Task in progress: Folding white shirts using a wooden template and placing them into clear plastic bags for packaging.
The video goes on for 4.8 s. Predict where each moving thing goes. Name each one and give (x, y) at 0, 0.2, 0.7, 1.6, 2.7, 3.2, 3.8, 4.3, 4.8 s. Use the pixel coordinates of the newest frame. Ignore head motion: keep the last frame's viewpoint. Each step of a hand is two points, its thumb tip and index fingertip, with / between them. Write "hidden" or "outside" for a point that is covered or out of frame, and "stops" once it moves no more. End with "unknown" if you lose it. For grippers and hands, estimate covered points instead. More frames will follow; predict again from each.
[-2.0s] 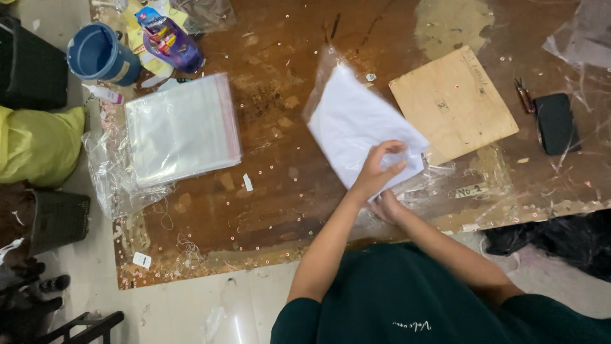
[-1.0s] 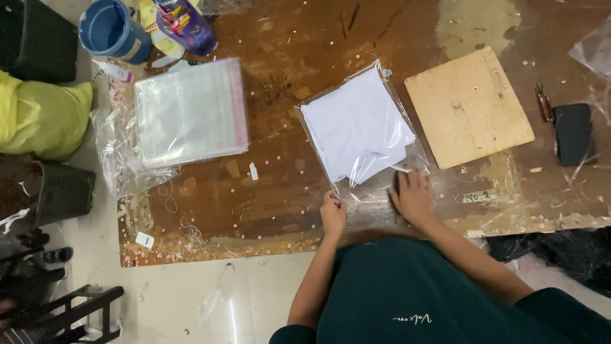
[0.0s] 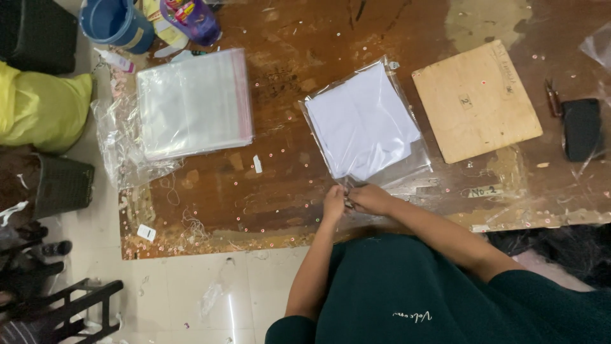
folded white shirt in clear plastic bag: (363, 124) (360, 125) (358, 123) (355, 121) (357, 126) (358, 130) (357, 126) (362, 144) (358, 147)
left hand: (341, 189)/(345, 189) (334, 184)/(339, 185) (331, 187)/(333, 187) (334, 184)/(336, 184) (319, 186)/(323, 188) (327, 202)/(330, 200) (328, 197)/(324, 193) (335, 189)/(333, 178) (360, 220)/(356, 195)
right hand: (352, 206)/(354, 205) (365, 208)/(369, 206) (342, 201)/(341, 196) (345, 193)/(342, 191) (503, 219)/(503, 215) (401, 198)/(398, 175) (405, 201)/(402, 171) (384, 181)/(382, 181) (403, 174)/(411, 156)

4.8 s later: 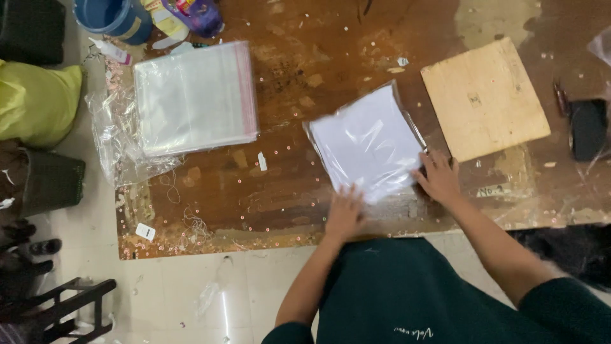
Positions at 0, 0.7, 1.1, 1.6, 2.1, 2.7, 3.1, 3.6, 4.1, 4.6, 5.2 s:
folded white shirt in clear plastic bag: (367, 144) outside hidden hidden hidden hidden hidden hidden hidden hidden hidden
left hand: (368, 218)/(364, 193) (331, 227)/(334, 222) (334, 219)/(328, 203) (343, 308)/(325, 300) outside outside outside outside outside outside outside
right hand: (413, 172)/(420, 154) outside (324, 202)/(316, 192) (344, 297)/(321, 296) outside outside outside outside outside outside outside

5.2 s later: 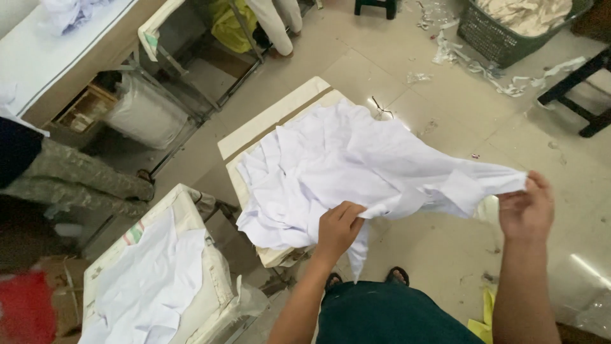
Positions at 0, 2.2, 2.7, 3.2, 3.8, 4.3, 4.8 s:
white short-sleeved shirt: (387, 177) outside outside outside outside outside outside
left hand: (359, 211)/(364, 209) outside outside outside outside outside outside

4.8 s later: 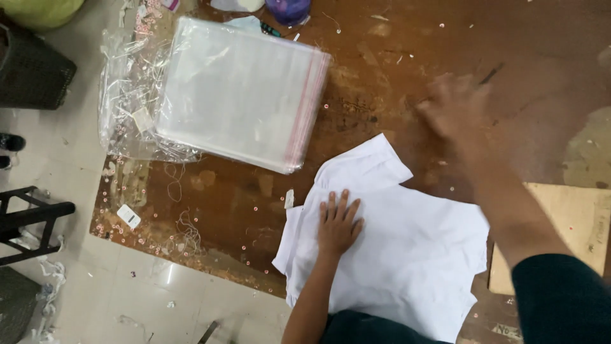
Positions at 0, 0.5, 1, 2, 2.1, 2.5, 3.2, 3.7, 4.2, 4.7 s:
wooden folding template: (568, 234) (568, 234) (568, 234) (568, 234) (568, 234) (568, 234) (568, 234) (568, 234) (568, 234) (577, 224)
left hand: (362, 219)/(358, 200) (363, 220)/(359, 199) (357, 225)/(353, 207) (198, 231)/(202, 230) (161, 255)/(164, 252) (166, 242)/(170, 245) (206, 265)/(198, 256) (317, 282)/(306, 264) (326, 298)/(315, 280) (318, 303)/(311, 288)
right hand: (431, 107)/(444, 95) (444, 115)/(459, 111) (388, 281)/(395, 260) (393, 292)/(403, 271) (391, 291)/(401, 270) (389, 291)/(400, 270) (393, 295)/(402, 272) (463, 306)/(483, 287) (571, 282)/(602, 288) (561, 268)/(581, 260)

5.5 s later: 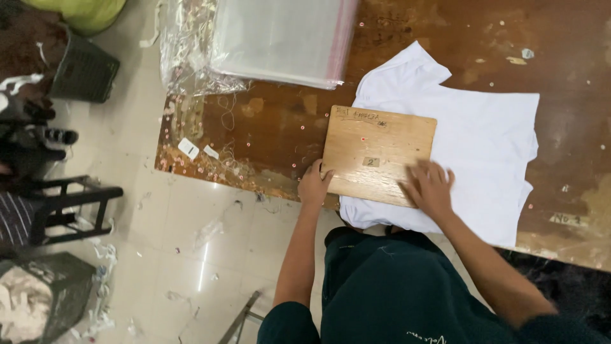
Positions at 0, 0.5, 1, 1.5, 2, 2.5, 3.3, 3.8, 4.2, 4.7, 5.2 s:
white short-sleeved shirt: (444, 153) (444, 153) (444, 155) (449, 162) (451, 156) (444, 155) (449, 150) (441, 150) (436, 167) stops
left hand: (332, 172)/(320, 162) (328, 173)/(317, 161) (372, 232)/(356, 212) (369, 205)/(369, 208) (404, 206)/(410, 191) (405, 205)/(409, 187) (407, 172)/(411, 163) (400, 73)/(384, 54) (380, 117)/(381, 114) (386, 135)/(378, 119) (374, 157)/(378, 156)
right hand: (406, 183)/(414, 167) (451, 233)/(466, 216) (505, 243)/(480, 249) (501, 241)/(495, 241) (448, 226)/(465, 205) (451, 196)/(458, 192) (521, 181)/(531, 170) (518, 100)/(521, 88) (522, 146)/(523, 140) (441, 142)/(448, 128) (458, 155)/(461, 140)

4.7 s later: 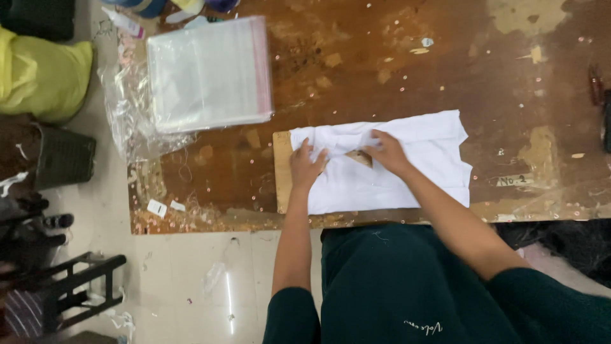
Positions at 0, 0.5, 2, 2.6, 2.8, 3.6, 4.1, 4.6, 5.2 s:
white short-sleeved shirt: (384, 167) (380, 172) (386, 171) (353, 171) (335, 174) (321, 172) (337, 166) (342, 160) (338, 158)
wooden folding template: (284, 172) (284, 172) (284, 172) (284, 172) (284, 172) (282, 165) (382, 187) (388, 185) (395, 174)
left hand: (320, 156)/(310, 143) (318, 178)/(320, 175) (443, 213)/(442, 194) (388, 212)/(392, 211) (313, 213)/(315, 211) (291, 213)/(290, 218) (352, 227)/(350, 217) (346, 211)/(337, 210) (318, 176)/(309, 167)
right hand: (369, 149)/(374, 134) (385, 158)/(383, 144) (459, 136)/(460, 122) (387, 114)/(384, 117) (308, 128)/(313, 132) (313, 137)/(315, 129) (380, 138)/(371, 141) (380, 136)/(383, 129) (393, 186)/(393, 189)

